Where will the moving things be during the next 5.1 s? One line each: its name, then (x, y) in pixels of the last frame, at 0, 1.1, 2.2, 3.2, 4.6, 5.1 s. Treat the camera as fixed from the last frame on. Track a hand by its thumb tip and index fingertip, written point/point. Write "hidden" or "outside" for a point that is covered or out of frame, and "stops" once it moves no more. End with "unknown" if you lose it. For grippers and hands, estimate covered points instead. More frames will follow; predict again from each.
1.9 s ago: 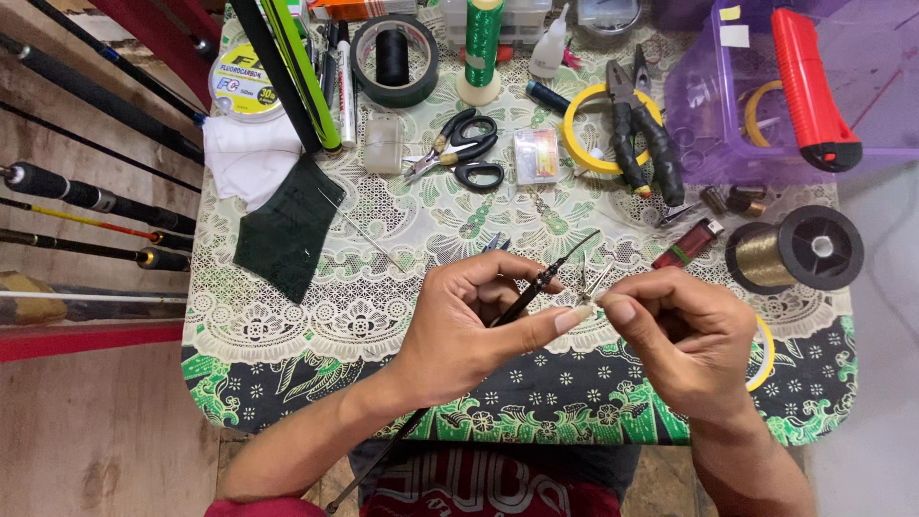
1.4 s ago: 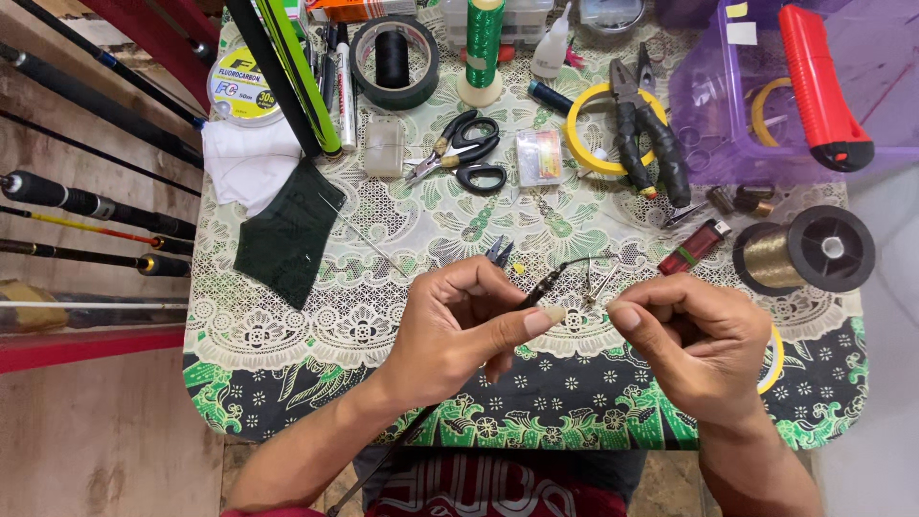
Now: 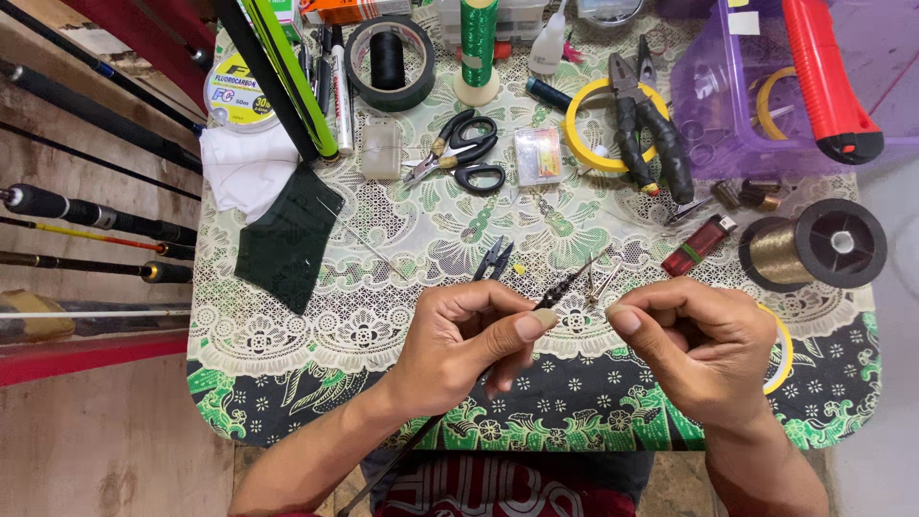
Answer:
left hand: (539, 323)/(537, 337) (544, 333)/(531, 329) (553, 342)/(536, 320) (547, 331)/(539, 334) (553, 339)/(537, 330) (538, 323)/(555, 338)

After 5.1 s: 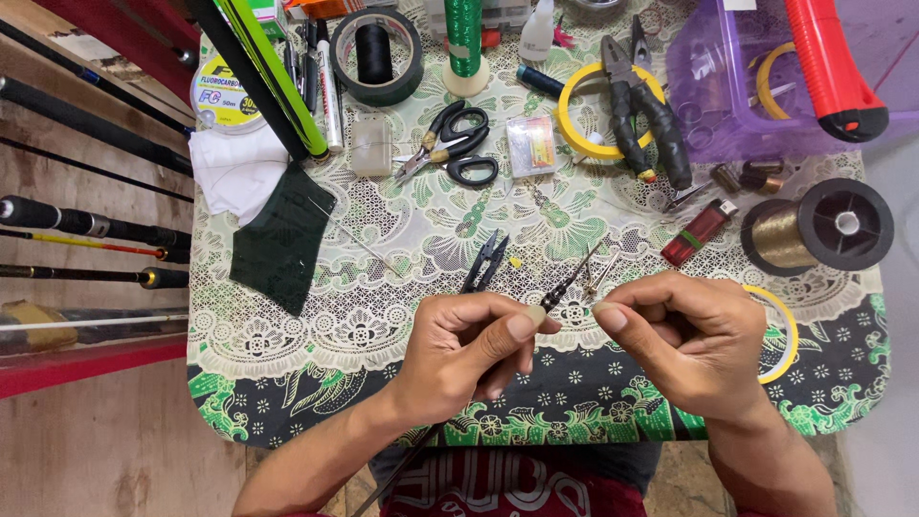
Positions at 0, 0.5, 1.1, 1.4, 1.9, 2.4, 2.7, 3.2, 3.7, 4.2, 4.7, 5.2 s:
left hand: (528, 321)/(546, 335) (537, 330)/(528, 338) (544, 339)/(527, 335) (541, 333)/(526, 340) (543, 342)/(539, 326) (535, 328)/(537, 338) (542, 340)/(538, 323) (545, 339)/(551, 296) (531, 329)/(556, 296) (550, 343)/(533, 324) (547, 343)/(535, 326) (552, 345)/(549, 318)

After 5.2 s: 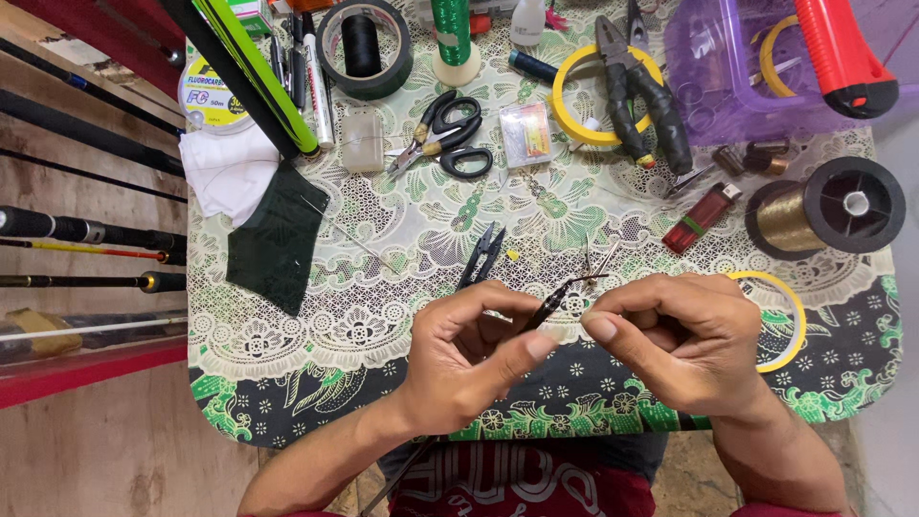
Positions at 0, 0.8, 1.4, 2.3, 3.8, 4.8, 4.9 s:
left hand: (546, 341)/(543, 313) (548, 333)/(536, 283) (546, 333)/(544, 298) (542, 324)/(540, 299) (532, 336)/(537, 295) (534, 344)/(546, 291) (544, 351)/(536, 308)

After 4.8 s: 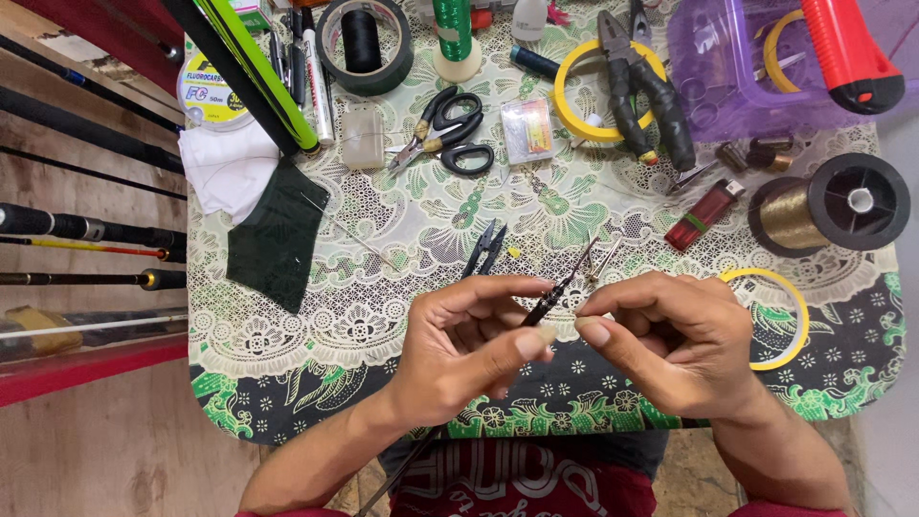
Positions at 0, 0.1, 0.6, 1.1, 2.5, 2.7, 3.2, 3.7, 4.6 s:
thin black fishing rod tip section: (536, 313) (534, 317) (539, 315) (543, 311) (515, 321) (514, 318) (510, 319) (500, 328) (502, 338)
long thin metal needle: (362, 241) (362, 241) (362, 241) (362, 241) (362, 241) (362, 241) (362, 241) (362, 241) (328, 215)
left hand: (537, 340)/(549, 288) (547, 348)/(539, 304) (540, 340)/(531, 320) (537, 337)/(537, 319) (550, 328)/(550, 309) (548, 324)/(546, 305) (547, 321)/(544, 305) (535, 330)/(541, 310) (520, 343)/(536, 316)
right hand: (585, 322)/(586, 318) (585, 324)/(585, 319) (582, 323)/(586, 317) (584, 323)/(585, 319) (565, 326)/(567, 322) (562, 323)/(567, 320) (596, 257)/(543, 245) (429, 225)/(434, 216) (327, 243)/(340, 242)

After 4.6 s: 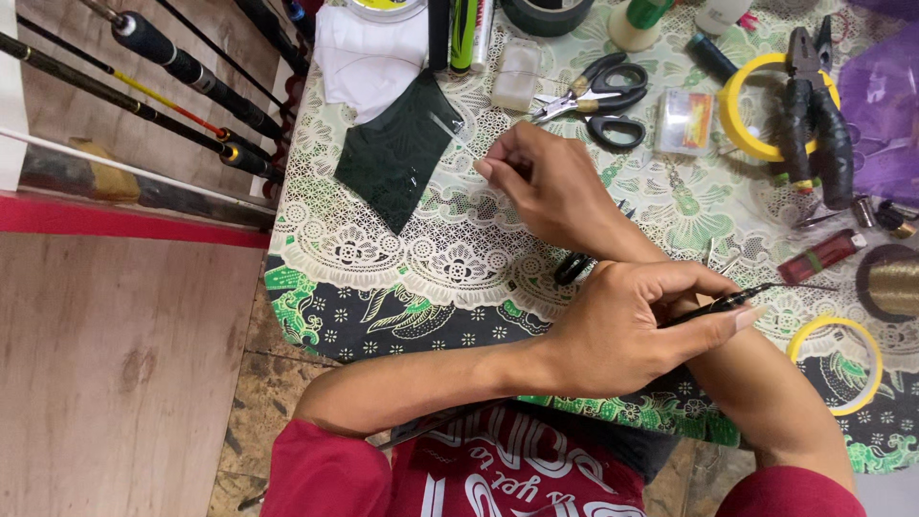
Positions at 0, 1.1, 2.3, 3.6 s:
thin black fishing rod tip section: (696, 312) (696, 313) (703, 309) (716, 307)
long thin metal needle: (458, 141) (451, 191) (787, 378) (752, 348)
left hand: (738, 321)/(738, 300) (740, 321)/(746, 306) (753, 318)/(743, 310) (768, 318)/(755, 310)
right hand: (482, 166)/(491, 170) (463, 197)/(473, 206) (849, 397)/(867, 399) (825, 370)/(848, 378)

